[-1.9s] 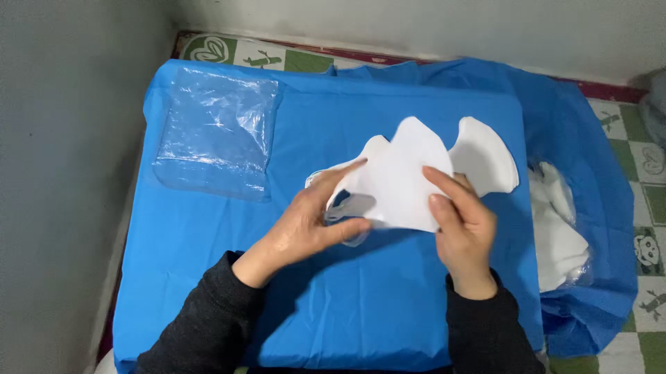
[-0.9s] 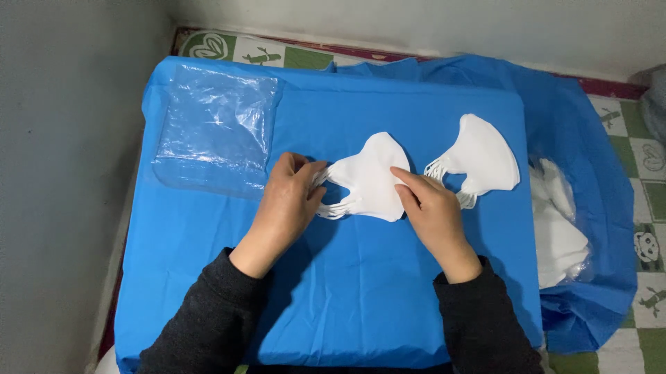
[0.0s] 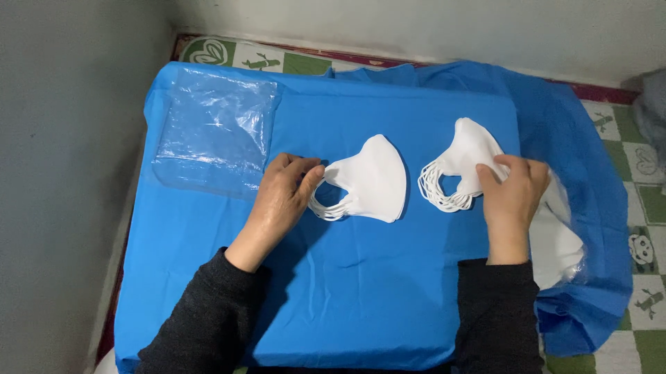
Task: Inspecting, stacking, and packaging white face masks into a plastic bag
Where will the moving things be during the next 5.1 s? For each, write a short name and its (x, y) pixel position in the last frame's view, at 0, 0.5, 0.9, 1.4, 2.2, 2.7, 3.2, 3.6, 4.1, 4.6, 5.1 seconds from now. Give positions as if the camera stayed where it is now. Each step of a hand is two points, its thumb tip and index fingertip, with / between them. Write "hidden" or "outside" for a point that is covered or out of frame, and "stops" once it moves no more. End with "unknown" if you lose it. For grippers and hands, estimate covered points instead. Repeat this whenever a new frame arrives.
white folded face mask: (471, 156) (458, 155) (394, 178) (375, 177) (375, 182) (375, 182) (375, 182) (375, 182) hidden hidden hidden
white folded face mask: hidden hidden (478, 158) (478, 158) (478, 158) (474, 157) (472, 156) (406, 181) (389, 174) (374, 180) (376, 181)
left hand: (320, 170)/(321, 160) (330, 177)/(325, 159) (365, 213)/(364, 162) (322, 177)/(327, 158) (314, 186)/(325, 168) (327, 185)/(326, 162) (330, 183)/(328, 157) (370, 225)/(359, 155) (327, 179)/(330, 152) (319, 182)/(325, 163) (327, 184)/(321, 163)
right hand: (483, 169)/(497, 160) (467, 174)/(483, 152) (434, 192)/(420, 169) (400, 187)/(392, 171) (430, 180)/(429, 170) (483, 169)/(499, 159) (482, 171)/(492, 167) (416, 194)/(427, 161) (410, 186)/(405, 163) (394, 190)/(395, 167) (470, 164)/(473, 148)

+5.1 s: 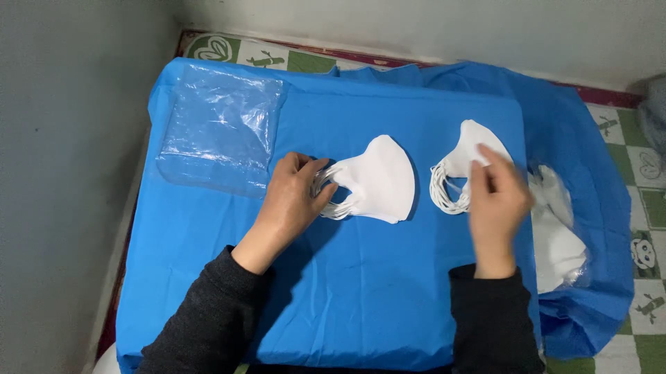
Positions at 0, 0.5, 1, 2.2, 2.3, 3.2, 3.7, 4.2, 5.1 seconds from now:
white folded face mask: (479, 154) (479, 159) (484, 158) (474, 168) (455, 181) (379, 181) (380, 181) (380, 181) hidden
white folded face mask: hidden hidden hidden hidden hidden (482, 160) (482, 160) (478, 158) (410, 180)
left hand: (331, 183)/(325, 162) (334, 186)/(327, 157) (334, 187)/(327, 158) (349, 186)/(340, 150) (360, 208)/(351, 146) (322, 186)/(331, 163) (334, 184)/(329, 162) (335, 183)/(329, 158) (376, 224)/(364, 150)
right hand: (475, 165)/(479, 149) (490, 170)/(510, 161) (493, 171)/(522, 146) (507, 170)/(509, 166) (488, 176)/(494, 170) (407, 184)/(396, 168) (495, 167)/(506, 154) (493, 171)/(507, 165) (439, 197)/(439, 170)

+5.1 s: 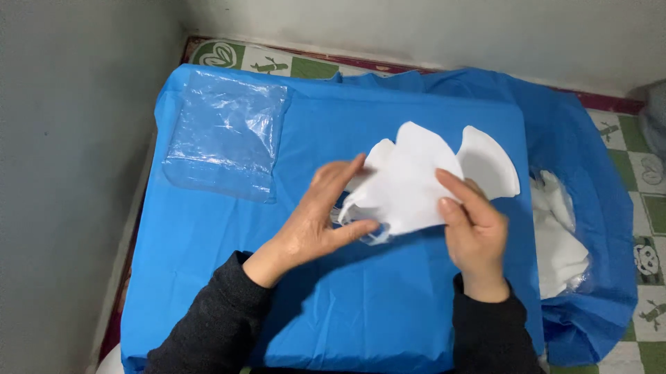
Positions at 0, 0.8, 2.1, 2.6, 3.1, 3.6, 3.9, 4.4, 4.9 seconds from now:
white folded face mask: (411, 184) (381, 185) (381, 186) (381, 186) hidden hidden hidden hidden hidden
white folded face mask: (487, 165) (487, 165) (478, 164) (446, 174) (403, 179) (383, 184) stops
left hand: (378, 228)/(365, 155) (328, 187)/(336, 169) (338, 189)/(328, 166) (364, 202)/(360, 158) (337, 186)/(337, 151) (326, 185)/(336, 167) (324, 188)/(330, 168) (336, 187)/(327, 164) (336, 187)/(326, 164)
right hand: (439, 201)/(440, 175) (407, 194)/(402, 173) (490, 177)/(500, 177) (453, 191)/(475, 168) (426, 194)/(423, 170) (403, 194)/(404, 172) (411, 193)/(408, 177) (488, 178)/(508, 166) (489, 177)/(500, 174)

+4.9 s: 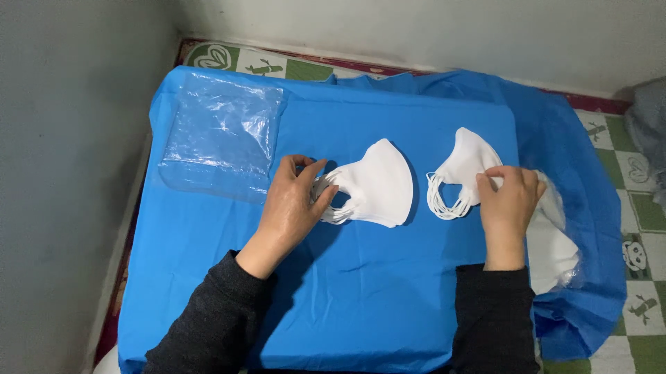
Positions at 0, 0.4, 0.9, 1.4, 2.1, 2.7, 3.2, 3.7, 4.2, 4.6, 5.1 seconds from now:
white folded face mask: (471, 163) (472, 163) (440, 198) (384, 182) (376, 185) (377, 185) (377, 185) (377, 185) (377, 185) (377, 185) hidden
white folded face mask: hidden hidden (473, 165) (473, 165) (473, 165) (473, 165) (472, 164) (473, 163) (458, 163) (407, 187) (387, 180)
left hand: (332, 187)/(323, 164) (333, 189)/(324, 165) (368, 231)/(358, 160) (332, 186)/(334, 155) (323, 193)/(332, 170) (334, 191)/(329, 166) (335, 192)/(328, 159) (335, 192)/(327, 160) (346, 192)/(339, 159) (364, 216)/(366, 164) (328, 187)/(333, 161)
right hand: (482, 176)/(492, 173) (484, 175)/(502, 167) (461, 196)/(463, 194) (416, 191)/(424, 164) (403, 192)/(397, 174) (491, 174)/(506, 165) (488, 176)/(497, 173) (490, 177)/(506, 157) (492, 169)/(492, 166) (434, 190)/(441, 183) (414, 193)/(416, 166)

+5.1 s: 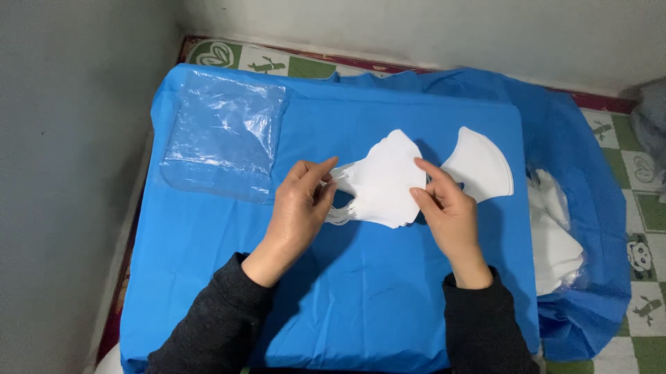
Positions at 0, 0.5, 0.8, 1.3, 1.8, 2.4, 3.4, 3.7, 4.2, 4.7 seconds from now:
white folded face mask: (480, 166) (480, 166) (480, 166) (473, 163) (476, 165) (402, 174) (381, 185) stops
left hand: (329, 186)/(334, 159) (326, 191)/(328, 167) (337, 188)/(325, 164) (337, 186)/(325, 163) (340, 190)/(329, 164) (343, 191)/(339, 148) (325, 192)/(332, 167) (341, 190)/(331, 163) stops
right hand: (416, 192)/(419, 165) (404, 194)/(395, 177) (499, 170)/(503, 159) (485, 175)/(501, 173) (490, 177)/(499, 150) (427, 194)/(420, 172) (417, 188)/(411, 176) (494, 175)/(502, 163) (492, 175)/(506, 173) (499, 173)/(514, 158)

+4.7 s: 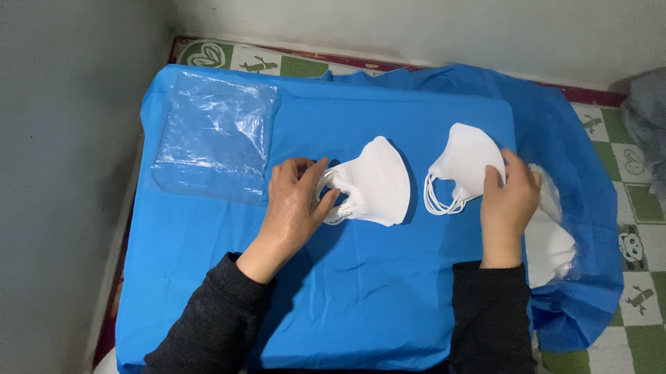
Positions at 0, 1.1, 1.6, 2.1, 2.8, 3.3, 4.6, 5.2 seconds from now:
white folded face mask: (469, 161) (379, 182) (376, 182) (378, 183) (378, 183) (378, 183) hidden hidden
white folded face mask: hidden (471, 164) (471, 164) (471, 164) (468, 163) (451, 180) (378, 183) (379, 184)
left hand: (335, 192)/(326, 163) (325, 181)/(330, 158) (331, 189)/(331, 162) (332, 190)/(330, 161) (333, 188)/(327, 160) (366, 216)/(360, 163) (324, 187)/(330, 162) (338, 189)/(324, 160)
right hand: (491, 168)/(505, 153) (410, 192)/(407, 170) (403, 195)/(395, 172) (485, 172)/(492, 159) (480, 173)/(491, 173) (468, 186)/(487, 181) (395, 192)/(397, 170) (485, 171)/(503, 159)

